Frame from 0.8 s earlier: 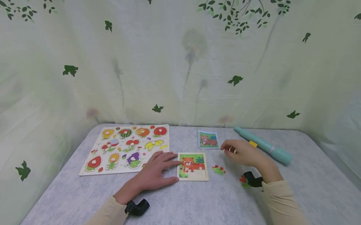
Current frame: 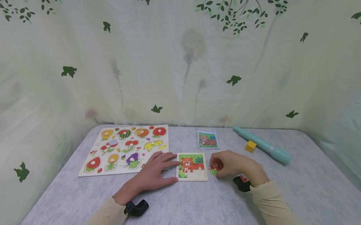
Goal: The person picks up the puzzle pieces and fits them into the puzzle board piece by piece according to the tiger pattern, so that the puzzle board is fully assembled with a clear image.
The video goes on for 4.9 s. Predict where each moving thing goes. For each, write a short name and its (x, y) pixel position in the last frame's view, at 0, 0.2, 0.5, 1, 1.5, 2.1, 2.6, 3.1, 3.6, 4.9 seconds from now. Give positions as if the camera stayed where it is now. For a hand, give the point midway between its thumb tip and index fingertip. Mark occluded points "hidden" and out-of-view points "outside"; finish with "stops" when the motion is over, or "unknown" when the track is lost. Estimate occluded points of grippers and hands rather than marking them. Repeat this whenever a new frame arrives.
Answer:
green and orange jigsaw piece with tiger front paws: (213, 171) (212, 171) (212, 169) (202, 169) (196, 170) (194, 171) stops
right hand: (210, 172) (209, 172) (209, 170) (197, 171) (191, 172) (189, 173) (188, 173) stops

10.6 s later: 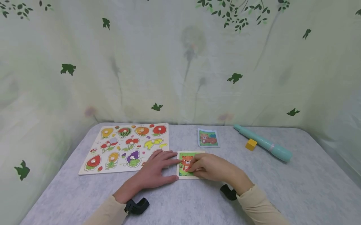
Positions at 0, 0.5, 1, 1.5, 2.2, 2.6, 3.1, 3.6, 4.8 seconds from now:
orange and green jigsaw piece with tiger hind legs: hidden (244, 180) (244, 180) (244, 180) (244, 180) (243, 179) (240, 175) (236, 173) (227, 170)
right hand: (187, 175) (199, 167) (214, 164) (219, 166) (221, 171) (226, 177) (232, 175) (226, 176) (219, 172)

